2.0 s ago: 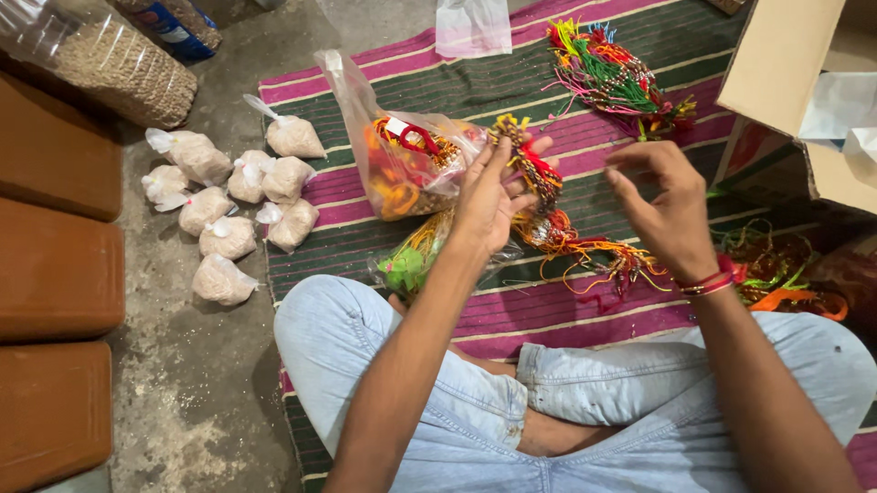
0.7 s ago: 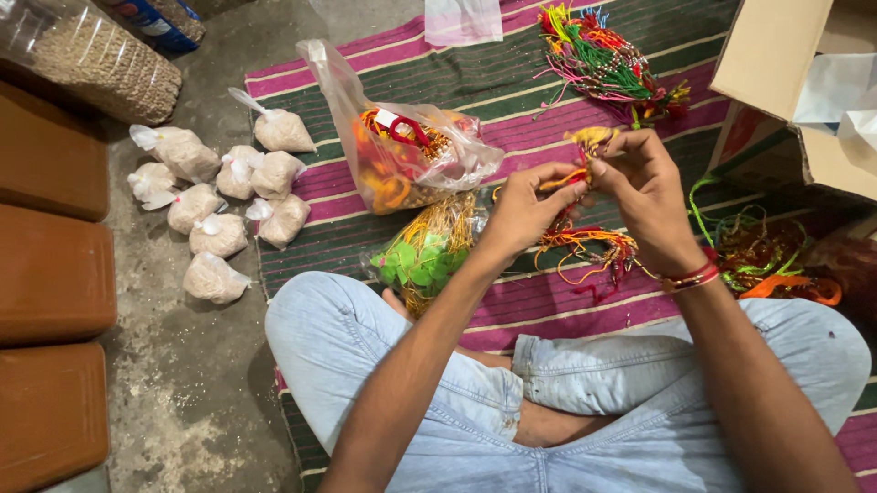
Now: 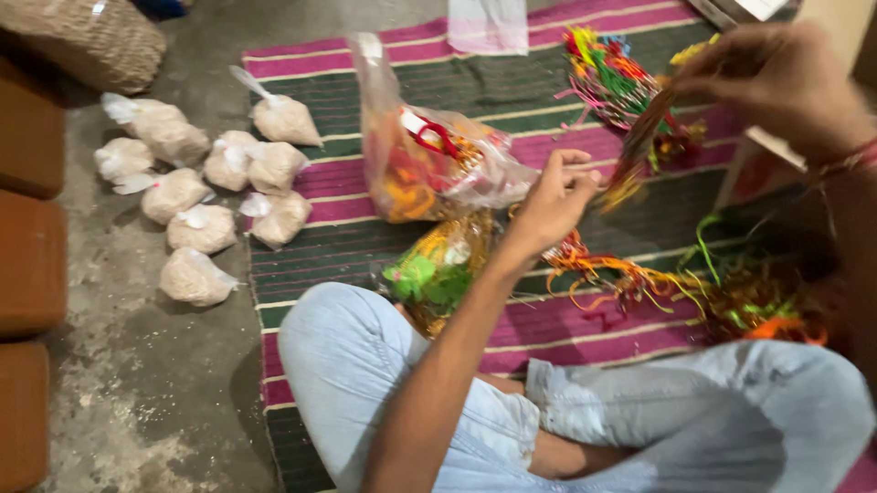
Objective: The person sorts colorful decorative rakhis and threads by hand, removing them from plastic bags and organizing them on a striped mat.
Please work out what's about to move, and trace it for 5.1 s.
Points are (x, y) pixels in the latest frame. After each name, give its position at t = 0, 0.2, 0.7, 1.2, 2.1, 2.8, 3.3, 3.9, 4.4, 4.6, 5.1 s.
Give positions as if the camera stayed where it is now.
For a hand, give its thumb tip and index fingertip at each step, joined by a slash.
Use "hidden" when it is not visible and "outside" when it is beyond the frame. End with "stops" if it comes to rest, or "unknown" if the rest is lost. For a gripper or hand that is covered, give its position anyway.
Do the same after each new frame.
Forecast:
gold-beaded rakhi bundle with yellow tips: (647, 130) (641, 19) (620, 99) (628, 103) (646, 105) stops
orange rakhi bundle with brown beads: (610, 271) (610, 271) (610, 271) (610, 271) (621, 214) (607, 229) (595, 230) (632, 220) (648, 260) (643, 247) (661, 237)
left hand: (596, 176)/(588, 159) (599, 174)/(588, 156) (602, 170)/(587, 155) (573, 182)/(565, 174) (591, 222)/(583, 222) (563, 180)/(568, 189) (590, 208)/(572, 216) (592, 227)/(606, 175) (637, 269)/(646, 241) (646, 272)/(657, 243) (645, 239)/(674, 238)
right hand: (686, 89)/(688, 77) outside (662, 115)/(669, 112) (666, 173)/(681, 135) (647, 211)/(647, 211) (622, 226)/(595, 211) (613, 209)/(609, 193) (659, 198)/(669, 190) (710, 149)/(703, 170) (728, 140)/(716, 165) (757, 129)/(741, 161)

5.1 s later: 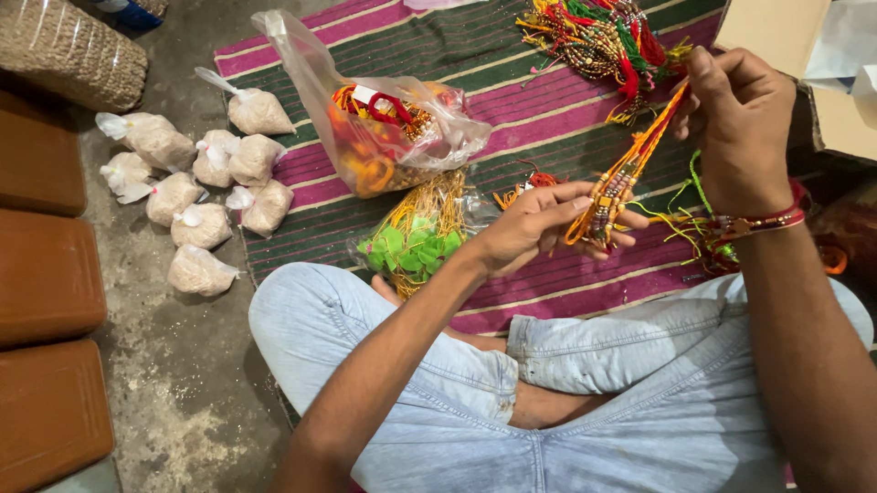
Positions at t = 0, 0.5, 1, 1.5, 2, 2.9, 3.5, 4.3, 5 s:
orange rakhi bundle with brown beads: (612, 192) (613, 156) (607, 161) (607, 154) (609, 150) (632, 141) (592, 166) (568, 197) (545, 176)
left hand: (586, 197)/(627, 191) (568, 178)/(591, 172) (544, 159)/(574, 163) (544, 156)/(558, 169) (526, 150)/(534, 171) (474, 129)/(484, 142) (581, 203)/(566, 128) (546, 171)/(587, 148) (535, 184)/(555, 126)
right hand: (703, 59)/(694, 97) (735, 51)/(727, 96) (745, 47)/(737, 95) (743, 48)/(734, 96) (754, 44)/(744, 96) (749, 43)/(739, 96) (639, 103)/(639, 135) (623, 123)/(634, 111) (563, 190)/(568, 169)

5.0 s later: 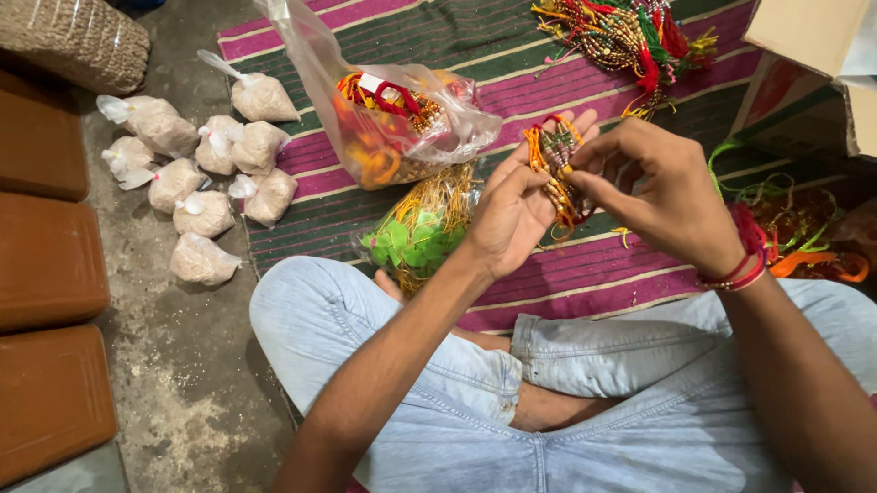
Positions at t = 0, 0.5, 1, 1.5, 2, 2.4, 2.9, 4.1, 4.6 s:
orange rakhi bundle with brown beads: (559, 164) (553, 165) (547, 169) (551, 170) (553, 169) (559, 176) (576, 192) (583, 196) (582, 210)
left hand: (548, 173)/(571, 111) (554, 154)/(564, 113) (558, 155)/(560, 122) (551, 149)/(560, 125) (557, 153)/(564, 127) (564, 159)/(572, 134) (586, 181)/(596, 151) (577, 164)/(616, 167) (587, 175)/(619, 176)
right hand: (578, 179)/(584, 157) (597, 158)/(586, 157) (585, 175)/(577, 163) (592, 176)/(577, 162) (596, 178)/(586, 164) (621, 151)/(609, 143) (635, 130)/(591, 141) (631, 133)/(625, 132) (600, 152)/(597, 126)

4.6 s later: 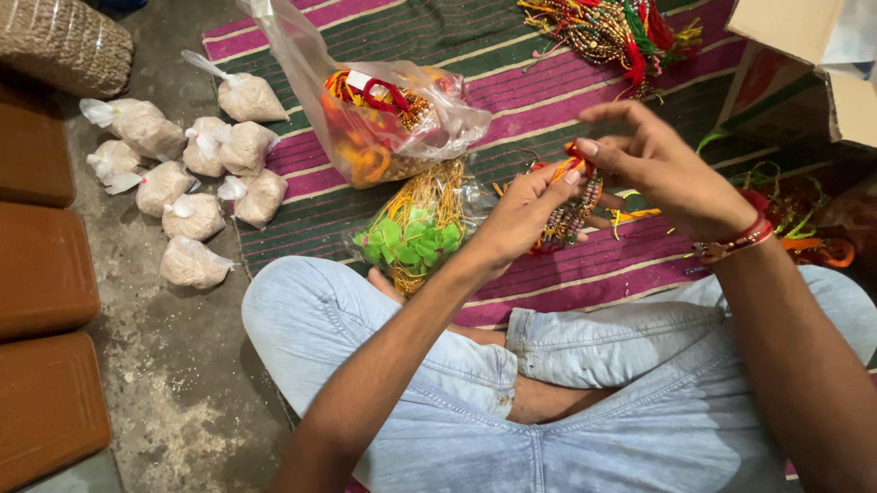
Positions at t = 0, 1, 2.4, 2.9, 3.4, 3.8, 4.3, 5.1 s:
orange rakhi bundle with brown beads: (573, 205) (600, 176) hidden hidden (271, 56) hidden hidden hidden
orange rakhi bundle with silver beads: hidden (536, 177) (536, 177) (536, 177) (536, 177) (536, 177) (538, 166) (551, 164)
clear plastic bag of rakhis: (388, 119) (388, 119) (383, 119) (384, 105) (393, 105) (409, 101) (416, 80) (375, 105)
left hand: (577, 170)/(609, 171) (597, 234)/(584, 217) (275, 21)/(291, 38) (263, 39)/(300, 62) (253, 41)/(293, 65) (300, 38)/(318, 53) (427, 50)/(418, 42) (547, 157)/(555, 144)
right hand: (590, 147)/(587, 122) (662, 86)/(672, 51) unknown

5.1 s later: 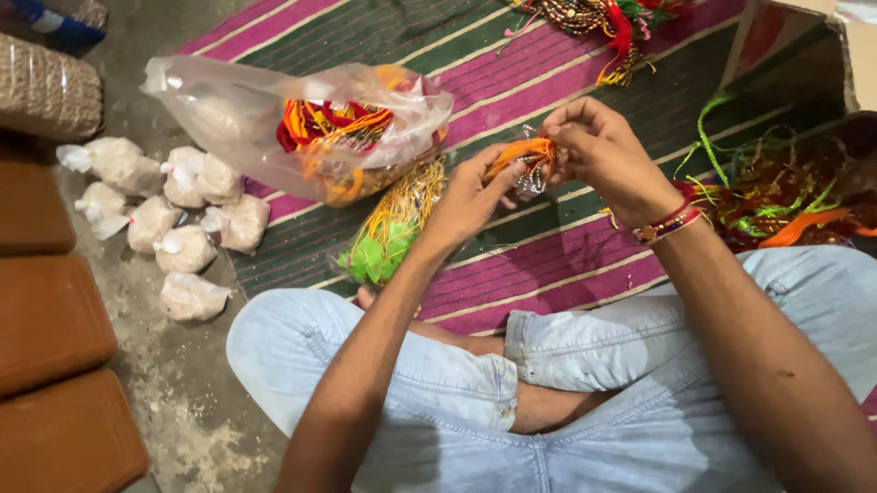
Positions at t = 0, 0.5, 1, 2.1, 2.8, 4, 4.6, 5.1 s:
orange rakhi bundle with silver beads: (529, 170) (511, 161) (545, 115) (535, 143) (533, 144) outside outside outside
left hand: (519, 170)/(528, 151) (502, 143)/(519, 142) (493, 146)/(484, 109) (527, 157)/(551, 147) (519, 166)/(533, 153) (483, 134)/(488, 128) (500, 147)/(502, 140) (525, 188)/(530, 181)
right hand: (555, 131)/(552, 126) (525, 144)/(526, 123) (564, 112)/(567, 104) (601, 70)/(600, 71) (600, 75)/(598, 74) outside (595, 101)/(597, 88) (503, 305)/(493, 287)

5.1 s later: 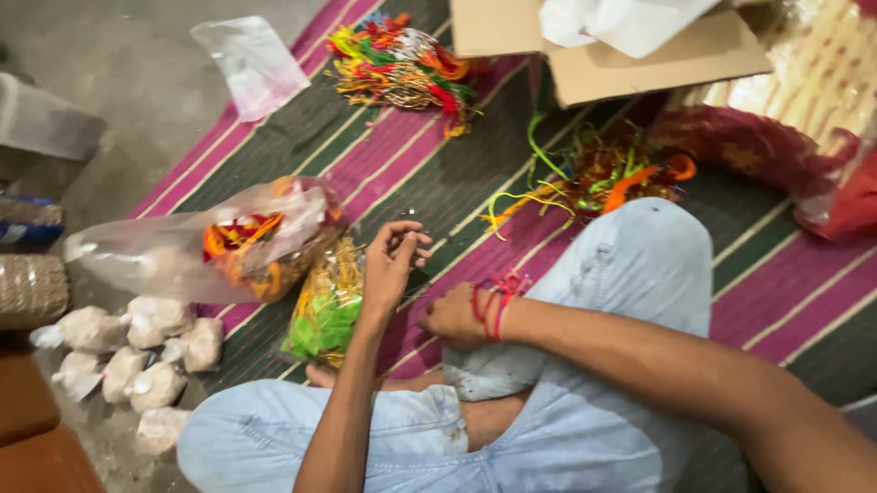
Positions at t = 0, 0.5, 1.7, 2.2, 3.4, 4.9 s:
tangle of green and gold rakhis: (603, 171) (607, 168) (568, 173) (583, 167) (476, 275) (476, 275)
orange-red rakhi bundle with white beads: (641, 178) (641, 178) (547, 194) (558, 164) (460, 220) (453, 190)
left hand: (415, 232)/(420, 225) (586, 223)/(579, 182) (558, 152)/(560, 158) (384, 223)/(387, 210) (432, 217)/(441, 197) (350, 215)/(354, 205)
right hand: (442, 335)/(430, 322) (434, 333)/(425, 322) (443, 217)/(444, 196) (506, 223)/(498, 177) (479, 232)/(480, 215) (490, 162)/(499, 162)

